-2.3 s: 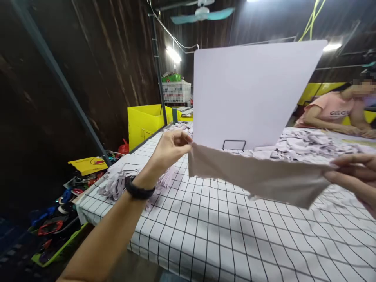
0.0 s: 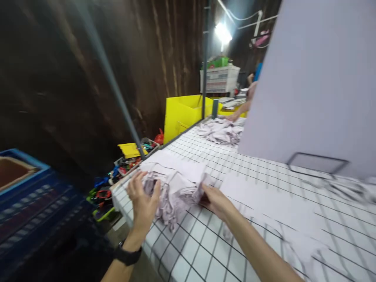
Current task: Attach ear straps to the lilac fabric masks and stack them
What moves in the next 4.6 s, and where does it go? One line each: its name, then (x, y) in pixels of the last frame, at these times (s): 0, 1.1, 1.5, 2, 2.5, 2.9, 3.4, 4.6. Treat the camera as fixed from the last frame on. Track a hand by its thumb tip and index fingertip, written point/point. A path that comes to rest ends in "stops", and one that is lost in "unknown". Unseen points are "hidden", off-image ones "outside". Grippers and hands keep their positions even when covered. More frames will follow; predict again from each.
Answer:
left hand: (159, 180)/(151, 173) (301, 230)/(311, 225) outside outside outside outside outside outside
right hand: (198, 181)/(197, 191) (348, 196)/(353, 191) outside outside unknown

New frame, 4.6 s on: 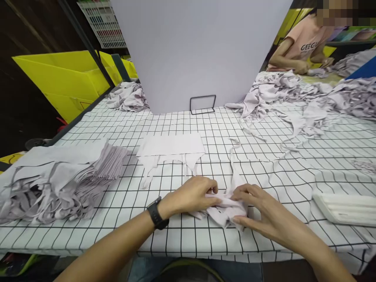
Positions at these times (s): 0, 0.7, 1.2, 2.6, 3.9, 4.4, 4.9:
lilac fabric piece with straps: (226, 208) (222, 217) (236, 236) (218, 210) (328, 225) outside hidden
left hand: (220, 197)/(216, 199) (184, 223)/(197, 227) (238, 231)/(224, 220) (184, 193)/(193, 196) (152, 190)/(152, 175) (157, 220)/(142, 212) unknown
right hand: (234, 209)/(230, 203) (253, 214)/(250, 208) (260, 211)/(254, 200) (242, 198)/(237, 192) unknown

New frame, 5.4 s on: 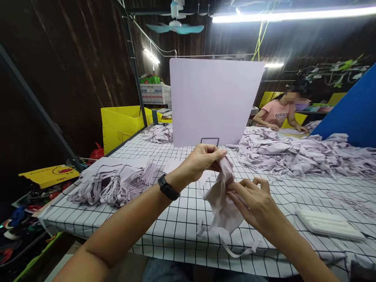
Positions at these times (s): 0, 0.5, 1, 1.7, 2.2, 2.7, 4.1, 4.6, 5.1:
lilac fabric piece with straps: (223, 200) (221, 200) (216, 196) (245, 206) (312, 240) (265, 246) (228, 203) (229, 203) (232, 202)
left hand: (229, 151)/(221, 160) (231, 152)/(219, 163) (228, 152)/(215, 159) (204, 159)/(196, 164) (225, 176)/(214, 172) (215, 202)/(207, 205) (271, 226)/(272, 215) (270, 225)/(271, 215) (269, 224)/(271, 215)
right hand: (231, 194)/(227, 197) (235, 193)/(227, 194) (228, 187)/(220, 182) (298, 209)/(293, 204) unknown

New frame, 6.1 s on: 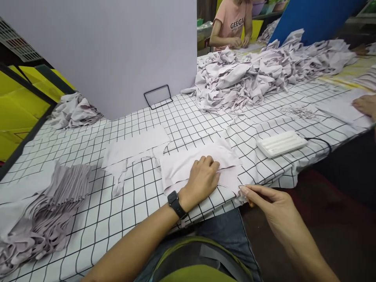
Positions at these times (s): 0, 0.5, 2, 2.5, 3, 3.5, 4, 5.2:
lilac fabric piece with straps: (197, 166) (198, 161) (205, 167) (196, 173) (195, 174) (196, 175) (195, 177) (188, 193)
left hand: (218, 173)/(217, 171) (220, 166)/(220, 170) (197, 179)/(200, 174) (161, 168)/(172, 157) (192, 204)/(200, 188) (182, 206)/(199, 185) (185, 204)/(200, 187) (194, 256)/(207, 259)
right hand: (240, 188)/(239, 189) (224, 164)/(226, 176) (224, 207)/(226, 212) (184, 244)/(189, 251) (202, 263)/(200, 250) (211, 236)/(210, 225) (181, 229)/(187, 231) (221, 277)/(212, 252)

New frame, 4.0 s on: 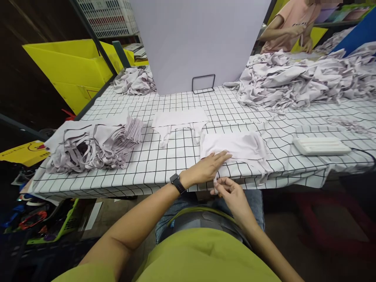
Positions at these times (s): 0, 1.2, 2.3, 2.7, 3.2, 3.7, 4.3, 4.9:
left hand: (216, 168)/(233, 158) (235, 185)/(246, 188) (229, 177)/(234, 180) (232, 166)/(233, 167) (228, 153)/(230, 156) (232, 152)/(231, 157) (230, 156)/(228, 160) (221, 155)/(225, 157)
right hand: (213, 180)/(213, 187) (254, 202)/(242, 197) (235, 181)/(230, 184) (238, 170)/(237, 180) (238, 151)/(238, 162) (235, 149)/(237, 158) (233, 149)/(236, 159) (232, 153)/(235, 167)

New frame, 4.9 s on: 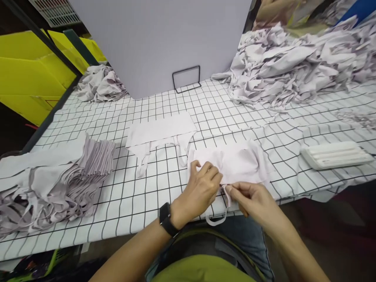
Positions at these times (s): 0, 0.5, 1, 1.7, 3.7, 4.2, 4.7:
lilac fabric piece with straps: (229, 164) (228, 169) (228, 167) (229, 161) (190, 261) (165, 142) (165, 133)
left hand: (214, 183)/(219, 184) (194, 155)/(196, 152) (192, 154)/(194, 159) (189, 152)/(189, 155) (82, 228)/(100, 223) (123, 136)/(127, 140) (131, 129)/(131, 126)
right hand: (226, 186)/(233, 202) (248, 144)/(246, 144) (258, 142)/(252, 140) (262, 134)/(263, 140) unknown

